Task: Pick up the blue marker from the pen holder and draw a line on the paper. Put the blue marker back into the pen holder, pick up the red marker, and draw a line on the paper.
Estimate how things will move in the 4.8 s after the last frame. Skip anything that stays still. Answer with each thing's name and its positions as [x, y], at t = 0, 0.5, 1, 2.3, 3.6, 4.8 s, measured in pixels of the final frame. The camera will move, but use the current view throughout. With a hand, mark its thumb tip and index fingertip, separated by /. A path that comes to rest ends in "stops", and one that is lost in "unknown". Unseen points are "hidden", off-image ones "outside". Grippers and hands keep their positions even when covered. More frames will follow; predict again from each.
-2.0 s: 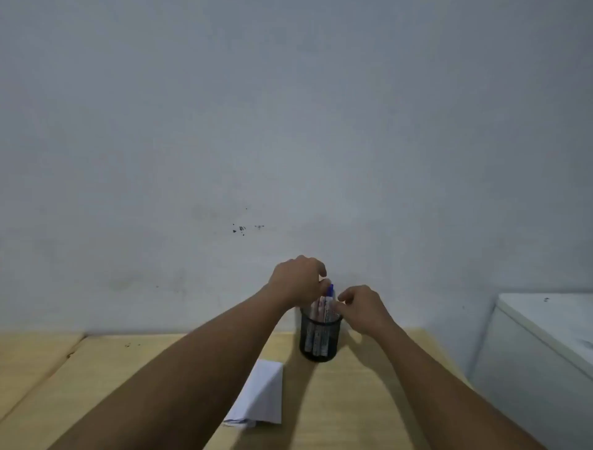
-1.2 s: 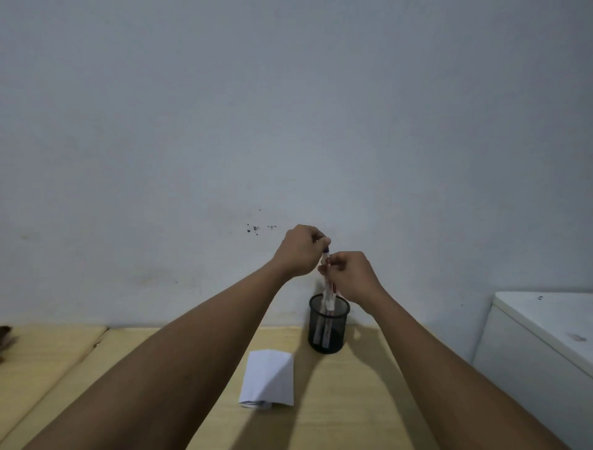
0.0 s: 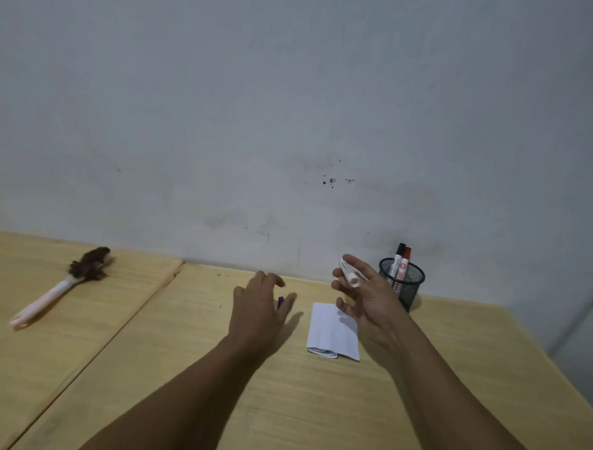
blue marker: [349, 274] [338, 279] [340, 282] [383, 266] [438, 247] hidden
red marker: [401, 273] [401, 273] [401, 273] [401, 273] [401, 273] [383, 223]
blue marker cap: [281, 302] [281, 302] [281, 302] [302, 288] [451, 220] hidden
left hand: [295, 296]/[285, 288] [319, 343]/[321, 323] [314, 350]/[318, 318] [300, 287]/[303, 289] [412, 242]/[413, 230] [359, 193]/[358, 192]
right hand: [339, 276]/[339, 260] [320, 283]/[320, 290] [320, 287]/[321, 292] [357, 264]/[356, 277] [436, 238]/[460, 205] [397, 236]/[394, 229]

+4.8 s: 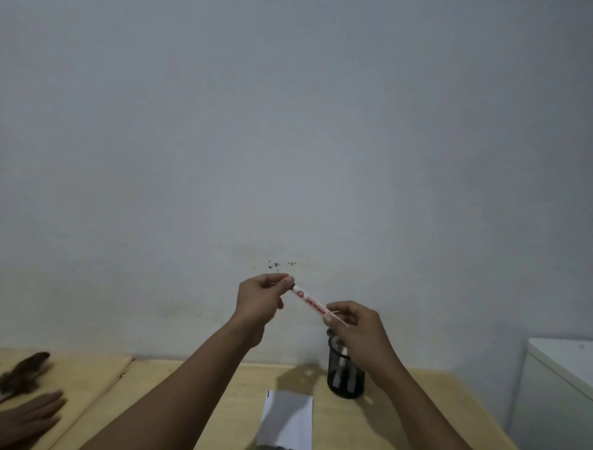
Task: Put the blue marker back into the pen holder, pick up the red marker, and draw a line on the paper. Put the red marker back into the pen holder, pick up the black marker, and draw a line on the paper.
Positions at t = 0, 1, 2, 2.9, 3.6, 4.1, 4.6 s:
red marker: [313, 303] [297, 346] [295, 367] [294, 371] [312, 367] [323, 346] [348, 325]
red marker cap: hidden [251, 331] [233, 404] [233, 404] [243, 387] [251, 373] [299, 348]
left hand: [291, 278]/[291, 277] [251, 319]/[251, 328] [283, 437]/[277, 415] outside/[276, 411] [261, 414]/[254, 389] [251, 378]/[250, 377] [296, 352]/[300, 346]
right hand: [328, 314]/[326, 307] [282, 348]/[272, 340] [275, 369]/[274, 373] [275, 370]/[277, 391] [294, 358]/[291, 373] [301, 339]/[299, 355] [320, 319]/[317, 341]

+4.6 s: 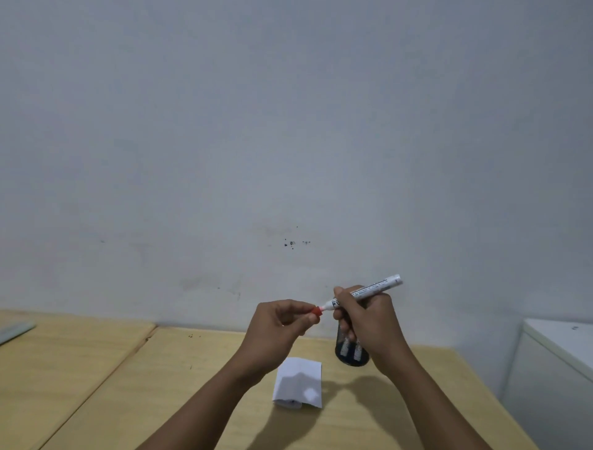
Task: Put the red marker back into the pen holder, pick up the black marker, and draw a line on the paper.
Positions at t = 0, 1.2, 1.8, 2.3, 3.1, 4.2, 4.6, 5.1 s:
red marker: [362, 292] [377, 291] [373, 308] [359, 321] stops
black marker: [346, 348] [346, 348] [350, 321] [343, 300] [336, 283] [329, 325] [327, 332] [318, 343]
red marker cap: [317, 312] [384, 271] [374, 295] [365, 302] stops
black marker cap: [360, 300] [360, 300] [358, 300] [340, 269] [294, 275] [250, 361] stops
left hand: [314, 314]/[318, 310] [358, 294]/[355, 283] [359, 305]/[363, 289] [346, 273]/[343, 263] [293, 272]/[297, 272] [252, 359]/[252, 345] [283, 370]/[278, 351] [291, 397]/[291, 379]
right hand: [337, 287]/[334, 306] [373, 283]/[375, 272] [363, 306]/[376, 279] [364, 293]/[371, 279] [308, 275]/[310, 270] [304, 330]/[308, 323] [305, 328]/[302, 340] [293, 343]/[293, 353]

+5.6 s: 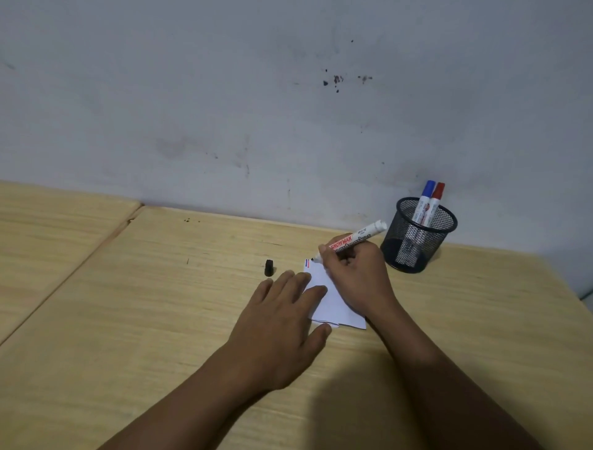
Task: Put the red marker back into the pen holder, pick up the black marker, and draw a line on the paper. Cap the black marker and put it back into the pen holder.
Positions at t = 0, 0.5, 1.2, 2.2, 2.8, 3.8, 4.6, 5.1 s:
black marker: [351, 240] [352, 240] [349, 240] [392, 226] outside hidden [572, 113] [487, 186]
black marker cap: [269, 267] [269, 267] [269, 267] [268, 268] [434, 147] outside [529, 102] [515, 136]
left hand: [327, 321]/[325, 283] [327, 321]/[323, 286] [327, 321]/[323, 284] [280, 263]/[278, 259] [418, 158]/[433, 137] [589, 32]/outside outside/[575, 74] [444, 236]/[431, 188]
right hand: [323, 244]/[322, 254] [325, 243]/[324, 253] [323, 244]/[322, 252] [356, 222]/[354, 236] [532, 116]/[497, 145] unknown

